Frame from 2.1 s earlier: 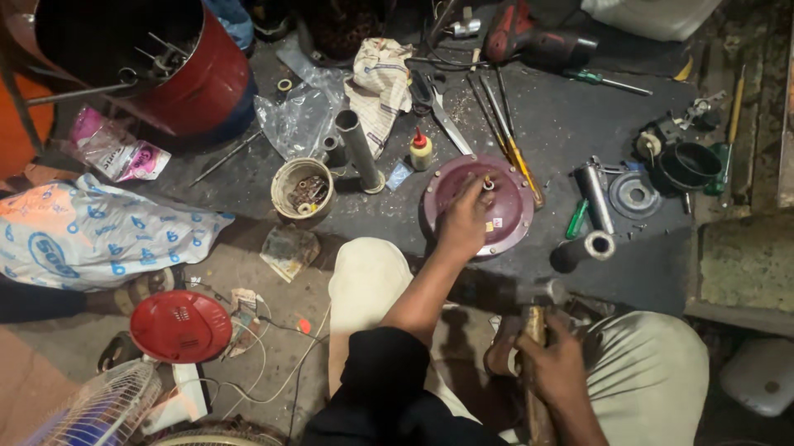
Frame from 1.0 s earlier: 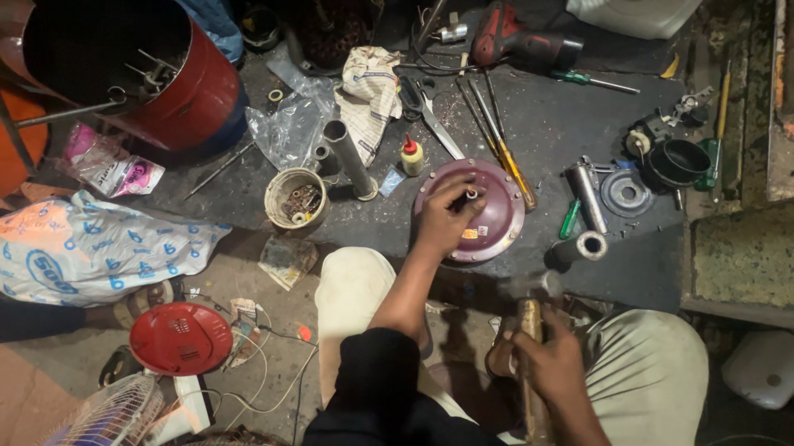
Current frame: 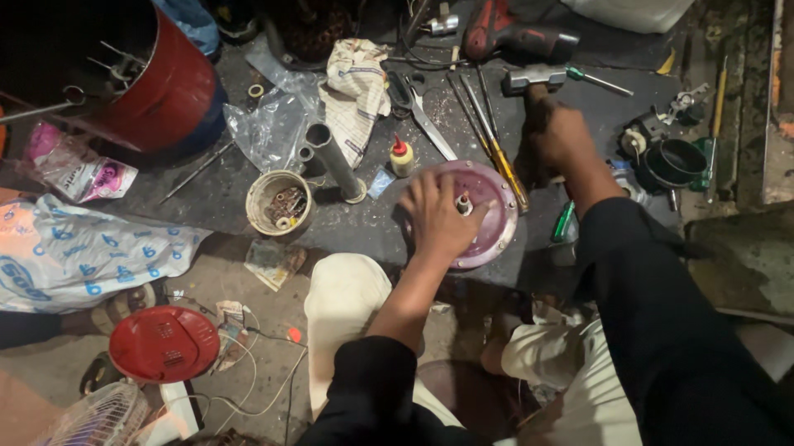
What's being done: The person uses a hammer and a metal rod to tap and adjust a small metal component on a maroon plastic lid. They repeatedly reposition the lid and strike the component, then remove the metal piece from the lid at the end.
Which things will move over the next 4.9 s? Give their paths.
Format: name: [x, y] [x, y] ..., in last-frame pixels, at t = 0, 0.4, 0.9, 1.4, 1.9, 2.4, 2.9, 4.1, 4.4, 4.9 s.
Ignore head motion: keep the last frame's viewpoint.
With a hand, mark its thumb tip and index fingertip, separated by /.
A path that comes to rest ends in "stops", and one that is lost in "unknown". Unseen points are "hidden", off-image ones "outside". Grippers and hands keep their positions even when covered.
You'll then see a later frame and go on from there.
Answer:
large yellow-handled screwdriver: [499, 156] [495, 153] [627, 142] [640, 194] [613, 201] [612, 185] [619, 166] [645, 289] [617, 270] [610, 268]
left hand: [491, 208]/[451, 173] [490, 220]/[451, 163] [489, 221]/[447, 165] [488, 215]/[450, 169] [488, 213]/[449, 168] [493, 216]/[456, 172] [486, 223]/[455, 181] [472, 211]/[465, 192] [480, 213]/[468, 183] [483, 212]/[464, 191]
right hand: [531, 135]/[541, 109] [517, 188]/[518, 169] [648, 132]/[691, 105] [671, 157]/[747, 136] [650, 164]/[695, 139] [700, 165]/[656, 182] [705, 205]/[663, 211] [765, 260]/[723, 255] [704, 235]/[680, 223] [698, 239]/[675, 227]

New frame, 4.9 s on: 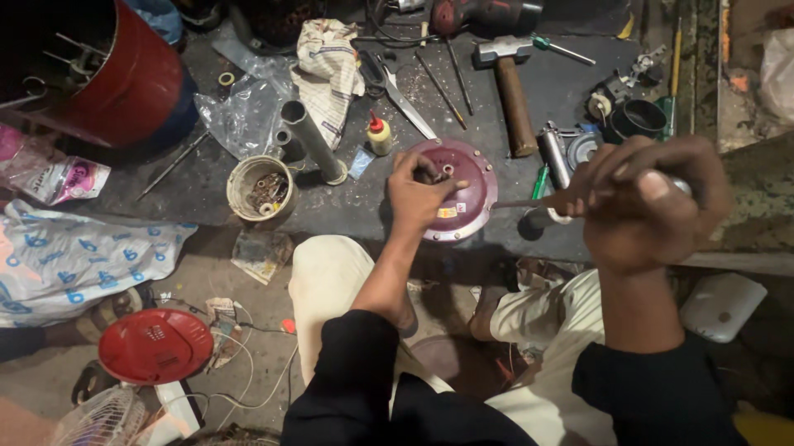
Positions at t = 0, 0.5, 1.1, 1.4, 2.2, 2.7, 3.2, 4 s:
large yellow-handled screwdriver: [571, 201] [567, 201] [570, 192] [572, 194] [574, 202] [584, 230] [572, 219] [564, 209]
left hand: [462, 184]/[442, 166] [468, 193]/[456, 166] [474, 189]/[433, 138] [476, 198]/[438, 144] [458, 200]/[403, 157] [451, 182]/[445, 165] [472, 189]/[453, 163] [474, 186]/[448, 158]
right hand: [654, 179]/[634, 172] [645, 179]/[627, 177] [650, 196]/[617, 222] [666, 201]/[629, 227] [685, 177]/[642, 185] [720, 217]/[663, 232] [676, 211]/[640, 211] [627, 198]/[607, 198]

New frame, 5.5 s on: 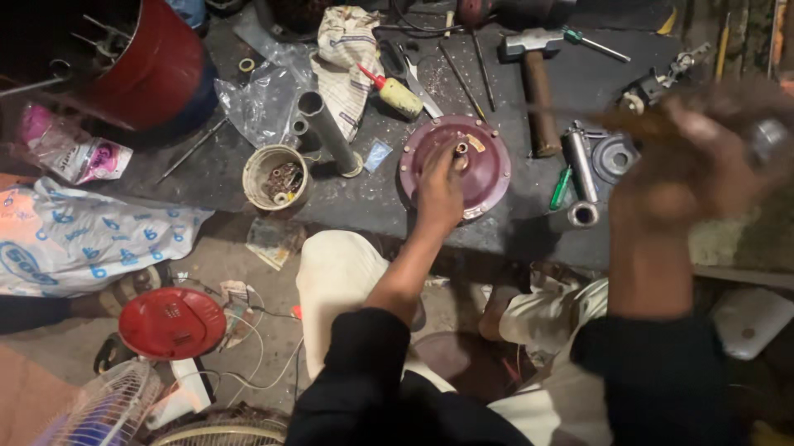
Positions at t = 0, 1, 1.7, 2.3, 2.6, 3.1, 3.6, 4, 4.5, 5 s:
maroon round lid with metal shaft: [454, 168] [454, 167] [516, 261] [467, 235] [445, 220] [453, 203] [458, 192] [458, 191] [467, 208] [458, 207]
wooden-handled hammer: [537, 89] [537, 89] [537, 89] [537, 89] [538, 89] [565, 79] [558, 309] [541, 311] [558, 311] [598, 197]
large yellow-handled screwdriver: [645, 124] [468, 67] stops
left hand: [463, 161]/[456, 135] [490, 138]/[478, 135] [481, 118]/[502, 177] [477, 142]/[483, 185] [476, 162]/[476, 190] [489, 188]/[485, 184] [474, 185]/[420, 150] [472, 170]/[437, 140] [454, 184]/[462, 154] [469, 194]/[457, 160]
right hand: [704, 140]/[714, 128] [500, 176]/[513, 161] [515, 225]/[496, 204] [529, 151]/[532, 143] [517, 103]/[543, 68] [552, 87]/[565, 70] [522, 307]/[542, 287] [512, 305]/[527, 294] [523, 292]/[526, 288] [575, 210]/[594, 173]

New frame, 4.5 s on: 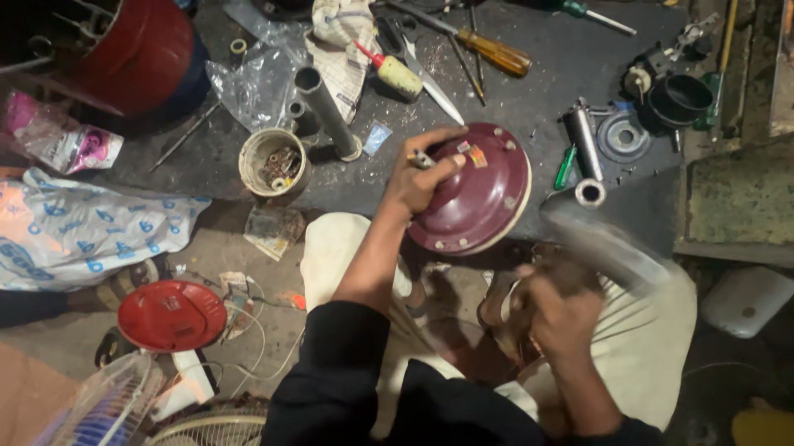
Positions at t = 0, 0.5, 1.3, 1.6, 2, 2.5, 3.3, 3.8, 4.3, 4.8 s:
maroon round lid with metal shaft: [469, 190] [459, 191] [458, 187] [454, 187] [457, 189] [449, 192] [446, 190] [444, 181] stops
wooden-handled hammer: [564, 291] [604, 175] [573, 105] [548, 108] [548, 108] [551, 104] [527, 310] [539, 198] [516, 116] [516, 122]
left hand: [456, 165]/[463, 134] [470, 176]/[458, 142] [462, 177]/[452, 166] [484, 186]/[453, 156] [478, 176]/[432, 139] [468, 181]/[432, 133] [466, 187]/[454, 137] [471, 166]/[455, 138] [448, 179]/[454, 155] [466, 166]/[437, 144]
right hand: [527, 273]/[531, 269] [580, 189]/[598, 151] [565, 96]/[577, 66] [529, 205]/[542, 175] [532, 198]/[547, 177] [530, 102]/[579, 53] [508, 303]/[521, 281] [521, 207]/[544, 166] [508, 131]/[529, 98] [489, 210]/[507, 183]

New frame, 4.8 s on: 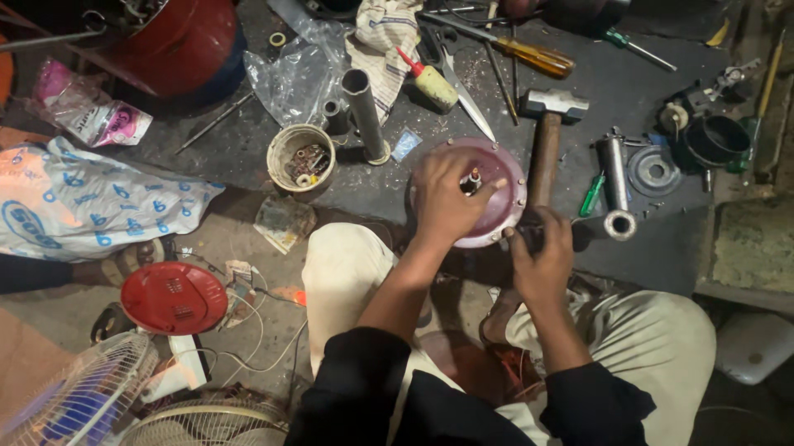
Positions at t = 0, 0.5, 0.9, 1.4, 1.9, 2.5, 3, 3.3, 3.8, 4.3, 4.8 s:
maroon round lid with metal shaft: [469, 192] [463, 198] [463, 194] [472, 186] [464, 185] [457, 194] [454, 191] [452, 192] [454, 197] [582, 320] [459, 270]
wooden-handled hammer: [547, 146] [547, 146] [560, 153] [621, 342] [543, 266] [542, 141] [544, 150] stops
left hand: [493, 184]/[466, 159] [489, 192]/[441, 141] [469, 167]/[438, 139] [458, 146]/[443, 156] [464, 158]/[436, 130] [473, 185]/[458, 155] [475, 175]/[445, 166] [487, 180]/[459, 158] [515, 165]/[496, 175] [431, 89]/[519, 201] [617, 195]/[575, 249]
right hand: [511, 231]/[533, 205] [542, 191]/[570, 172] [551, 169]/[559, 152] [520, 290]/[524, 286] [510, 263]/[535, 252] [528, 163]/[551, 130] [482, 260]/[500, 238] [484, 260]/[499, 241] [514, 238]/[504, 227] [571, 273]/[546, 224] [456, 266]/[445, 238]

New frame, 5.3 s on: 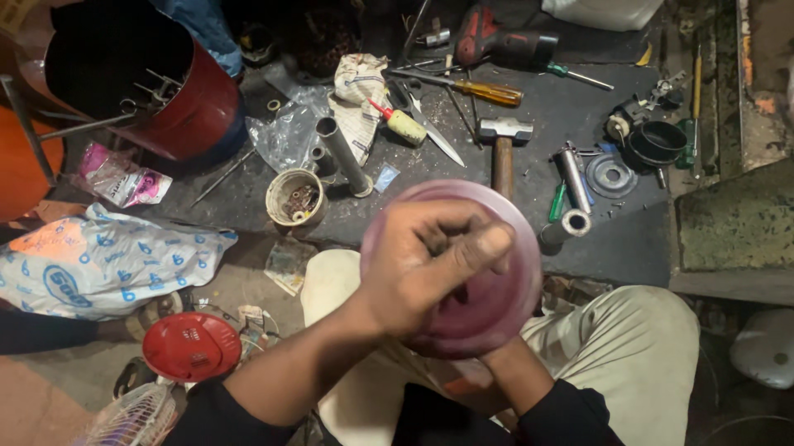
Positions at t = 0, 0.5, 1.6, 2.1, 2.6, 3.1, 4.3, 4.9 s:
maroon round lid with metal shaft: [452, 269] [503, 334] [450, 163] [451, 167] [457, 173] [444, 171] [529, 293] [433, 238]
wooden-handled hammer: [502, 167] [502, 167] [510, 171] [530, 231] [533, 233] [515, 185] [494, 137] [494, 137]
left hand: [495, 240]/[498, 268] [557, 326]/[554, 335] [423, 140]/[447, 141] [429, 140]/[419, 134] [443, 147]/[429, 130] [429, 146]/[414, 133] [442, 148]/[472, 181] [505, 178]/[502, 193]
right hand: [429, 302]/[433, 260] [501, 267]/[456, 244] [495, 202]/[525, 179] [504, 229]/[529, 211] [505, 237]/[529, 213] [503, 186]/[525, 159] [579, 238]/[552, 204] [471, 260]/[456, 253]

